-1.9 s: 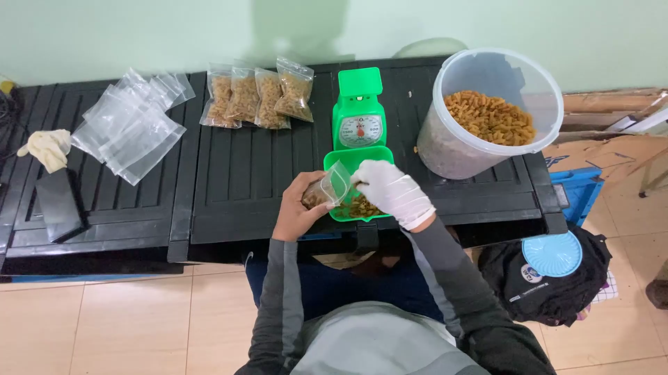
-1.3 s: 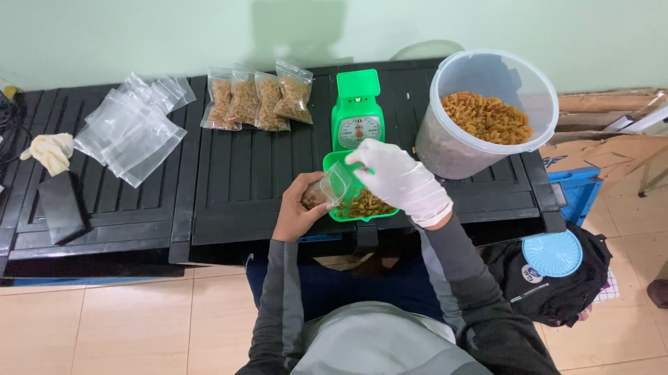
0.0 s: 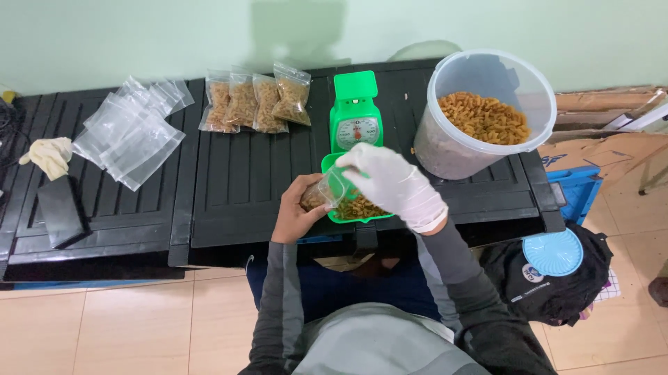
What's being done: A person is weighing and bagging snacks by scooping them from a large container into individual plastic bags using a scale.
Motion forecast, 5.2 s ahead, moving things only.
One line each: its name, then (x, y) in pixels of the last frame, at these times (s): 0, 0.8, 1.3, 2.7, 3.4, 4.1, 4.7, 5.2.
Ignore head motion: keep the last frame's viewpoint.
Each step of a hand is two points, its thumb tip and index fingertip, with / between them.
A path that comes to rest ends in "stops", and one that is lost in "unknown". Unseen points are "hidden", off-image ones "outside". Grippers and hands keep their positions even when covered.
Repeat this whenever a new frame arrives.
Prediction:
right hand: (344, 174)/(338, 167) (361, 185)/(355, 171) (329, 182)/(326, 164) (348, 172)/(347, 166) (360, 192)/(359, 176) (345, 179)/(337, 171) (358, 201)/(357, 192) (356, 178)/(356, 175)

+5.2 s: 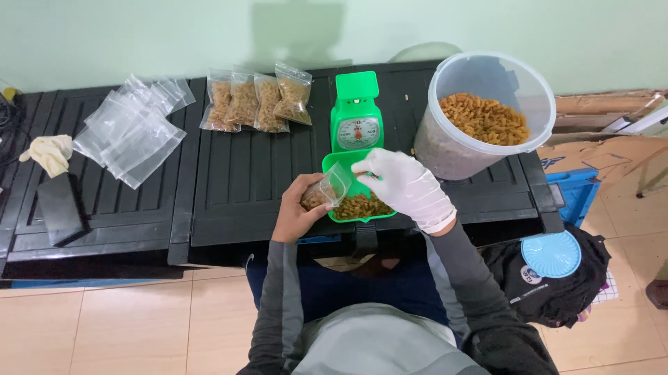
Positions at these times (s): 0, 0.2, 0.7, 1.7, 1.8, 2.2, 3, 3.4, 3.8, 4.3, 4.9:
right hand: (357, 178)/(356, 176) (339, 185)/(338, 178) (355, 208)/(356, 196) (345, 195)/(340, 178) (341, 211)/(340, 187) (355, 194)/(361, 185) (341, 173)/(339, 169) (349, 208)/(351, 194) (356, 195)/(357, 185) (343, 183)/(336, 170) (334, 212)/(335, 190)

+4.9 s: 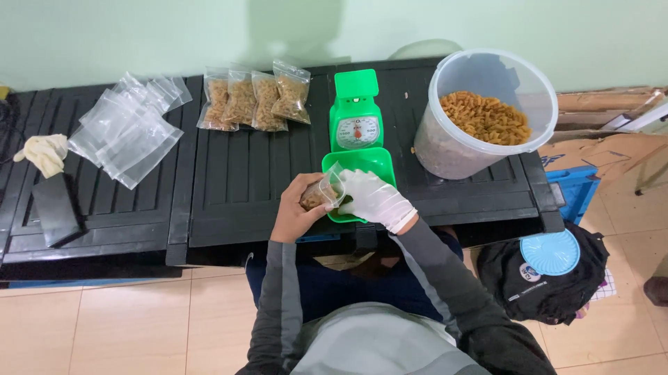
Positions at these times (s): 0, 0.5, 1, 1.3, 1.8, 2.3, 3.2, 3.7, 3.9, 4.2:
right hand: (334, 212)/(334, 190) (358, 188)/(358, 184) (361, 181)/(353, 167) (376, 207)/(369, 188) (362, 191)/(363, 185) (357, 173)/(343, 167) (364, 188)/(361, 180) (338, 181)/(332, 170) (353, 176)/(348, 166) (353, 209)/(353, 193)

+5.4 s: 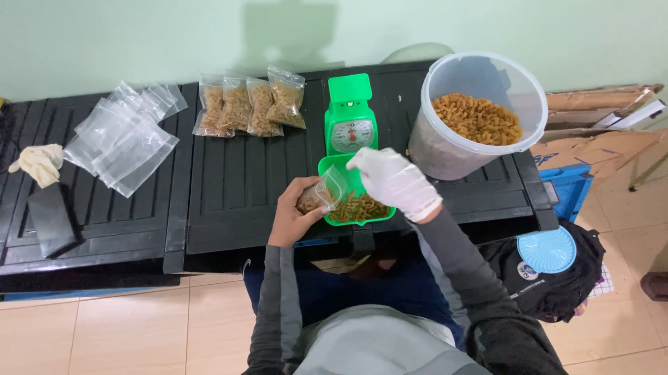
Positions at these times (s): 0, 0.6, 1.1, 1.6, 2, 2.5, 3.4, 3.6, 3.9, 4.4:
right hand: (359, 174)/(353, 166) (349, 203)/(349, 196) (342, 182)/(341, 180) (363, 205)/(368, 184) (358, 201)/(354, 192) (356, 181)/(354, 180) (344, 204)/(348, 195) (352, 196)/(354, 194) (352, 205)/(353, 199) (348, 185)/(350, 177)

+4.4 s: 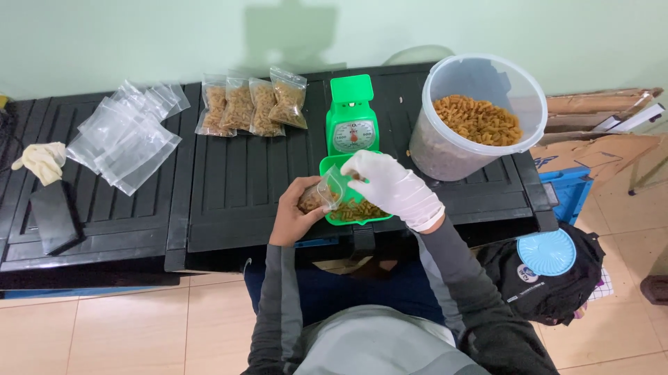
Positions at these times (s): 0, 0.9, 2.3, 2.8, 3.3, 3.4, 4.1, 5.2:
right hand: (349, 184)/(351, 176) (357, 205)/(355, 194) (346, 205)/(347, 196) (354, 188)/(356, 181) (356, 173)/(346, 166) (352, 187)/(346, 175) (352, 205)/(354, 197) (378, 200)/(369, 190)

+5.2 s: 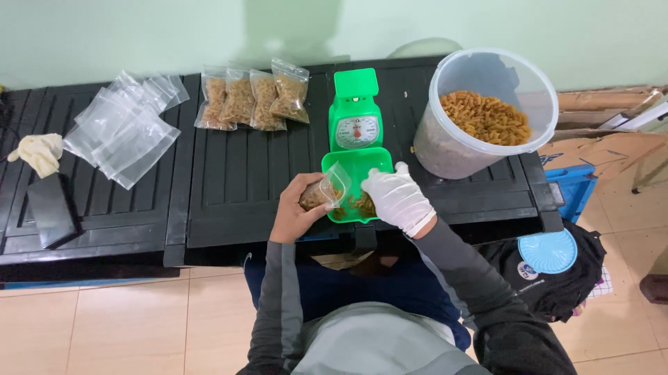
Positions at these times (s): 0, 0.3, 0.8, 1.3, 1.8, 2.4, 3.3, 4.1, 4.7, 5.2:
clear zip bag of snacks: (324, 190) (324, 188) (324, 190) (324, 191) (276, 186) (297, 187) (297, 188) (304, 190) (291, 186) (296, 186)
left hand: (335, 208)/(325, 178) (334, 206)/(322, 176) (336, 208)/(326, 177) (335, 209)/(324, 179) (315, 198)/(272, 163) (323, 203)/(297, 172) (305, 211)/(300, 169) (318, 207)/(305, 176) (314, 196)/(298, 170) (317, 197)/(303, 174)
right hand: (381, 198)/(372, 187) (357, 199)/(356, 188) (355, 180)/(347, 164) (361, 206)/(357, 189) (358, 197)/(357, 185) (332, 173)/(326, 168) (344, 202)/(342, 179) (360, 190)/(356, 179) (348, 201)/(348, 188) (345, 209)/(340, 194)

